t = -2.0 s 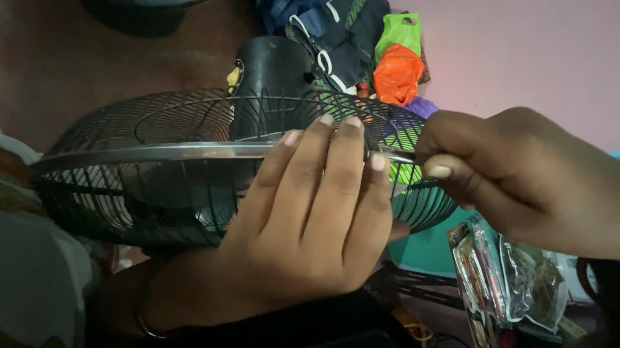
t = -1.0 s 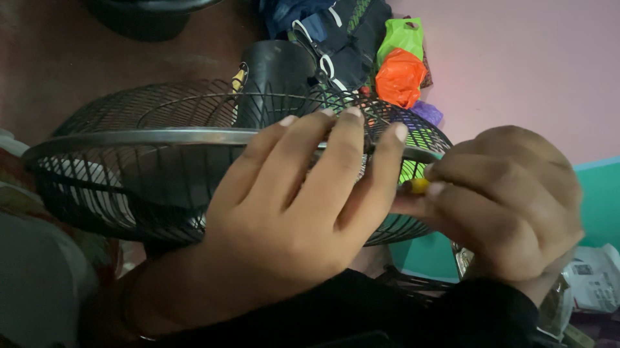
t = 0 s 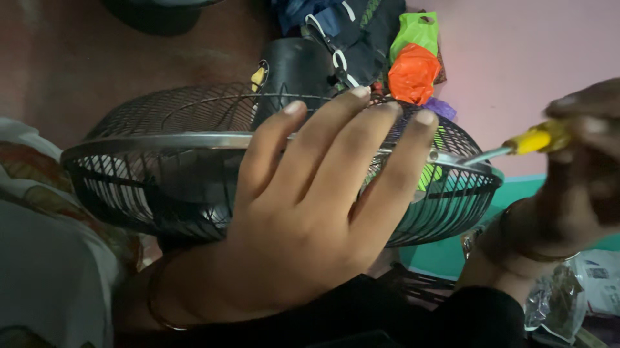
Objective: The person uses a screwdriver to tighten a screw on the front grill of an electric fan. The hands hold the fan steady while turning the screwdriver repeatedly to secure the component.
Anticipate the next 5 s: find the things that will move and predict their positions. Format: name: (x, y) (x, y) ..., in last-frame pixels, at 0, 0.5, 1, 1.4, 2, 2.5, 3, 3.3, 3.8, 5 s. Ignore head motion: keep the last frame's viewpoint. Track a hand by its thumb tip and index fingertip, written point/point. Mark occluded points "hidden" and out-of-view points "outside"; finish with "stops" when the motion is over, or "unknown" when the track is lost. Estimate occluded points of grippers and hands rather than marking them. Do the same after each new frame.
yellow-handled screwdriver: (535, 141) (507, 148) (510, 151) (505, 161) (521, 155) (517, 159) (498, 161) (498, 154) (495, 151) (495, 163)
black electric fan with wire grill: (279, 149) (286, 144) (280, 148) (274, 148) (268, 147) (257, 154) (248, 162) (244, 160) (247, 156) (261, 145)
left hand: (402, 160)/(418, 119) (397, 169)/(409, 132) (398, 167)/(407, 140) (396, 163)/(401, 137) (393, 159)/(404, 131) (401, 161)/(404, 139) (386, 175)/(398, 147) (388, 177)/(395, 148) (395, 169)/(398, 144) (394, 153)/(391, 141)
right hand: (550, 144)/(563, 124) (519, 140)/(526, 117) (536, 141)/(545, 131) (538, 150)/(558, 142) (555, 154)/(571, 148) (536, 149)/(565, 144) (516, 132)/(530, 148) (526, 128)/(532, 142) (512, 128)/(521, 142) (485, 163)/(496, 140)

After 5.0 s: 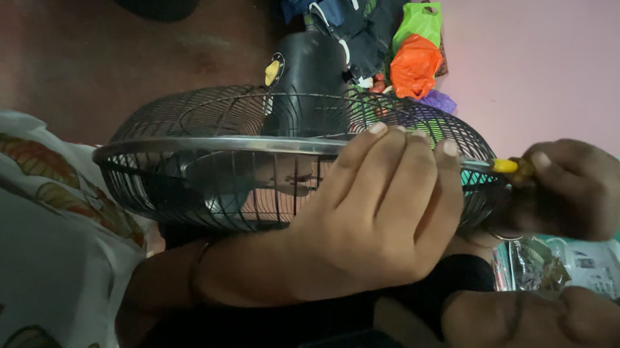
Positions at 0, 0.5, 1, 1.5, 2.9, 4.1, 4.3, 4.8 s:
yellow-handled screwdriver: (510, 167) (520, 179) (476, 180) (483, 183) (452, 200) (439, 197) (440, 201) (439, 209)
black electric fan with wire grill: (298, 150) (303, 145) (309, 144) (314, 157) (370, 184) (364, 166) (359, 165) (358, 168)
left hand: (430, 162)/(429, 151) (418, 158)/(425, 144) (407, 148)/(422, 138) (392, 185)/(400, 163) (412, 201)/(416, 189) (395, 179)/(402, 180) (397, 185)/(404, 187) (407, 192)/(403, 188)
right hand: (498, 167)/(512, 146) (532, 200)/(549, 187) (507, 184)/(509, 189) (484, 180)/(528, 152) (453, 209)/(467, 178) (465, 211)/(451, 188) (454, 210)/(453, 203) (468, 211)/(459, 188)

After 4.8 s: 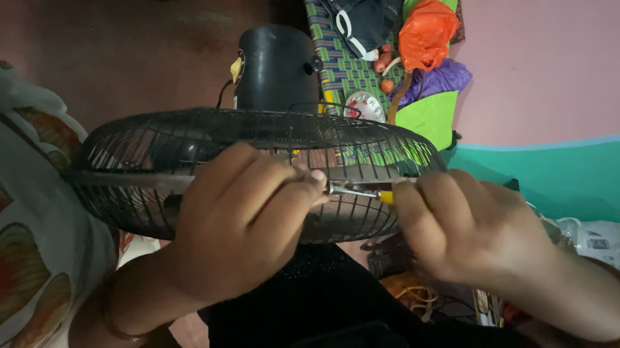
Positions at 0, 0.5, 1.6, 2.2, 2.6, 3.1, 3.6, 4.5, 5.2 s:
yellow-handled screwdriver: (389, 197) (388, 193) (388, 207) (415, 207) (407, 196) (415, 195) (425, 211) (368, 206) (381, 206)
black electric fan with wire grill: (263, 163) (266, 158) (261, 162) (261, 160) (259, 158) (259, 161) (265, 161) (262, 161) (251, 159)
left hand: (324, 187)/(315, 185) (324, 184)/(317, 189) (327, 187)/(316, 195) (331, 189)/(316, 192) (330, 201)/(324, 181) (330, 202)/(321, 184) (325, 197)/(322, 181) (324, 203)/(328, 183) (369, 197)/(377, 178)
right hand: (423, 199)/(409, 175) (396, 188)/(420, 176) (411, 218)/(401, 186) (424, 215)/(376, 189) (416, 207)/(391, 181) (428, 191)/(398, 179) (417, 209)/(410, 184) (403, 227)/(402, 213) (423, 241)/(409, 191)

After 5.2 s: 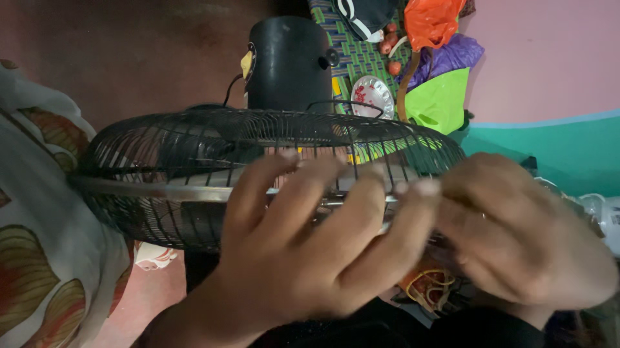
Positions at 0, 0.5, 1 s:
yellow-handled screwdriver: (403, 208) (416, 209) (417, 213)
left hand: (400, 208)/(412, 188) (396, 236)/(370, 205) (404, 247)/(367, 206)
right hand: (449, 246)/(435, 194) (414, 222)/(431, 186) (431, 227)/(441, 182)

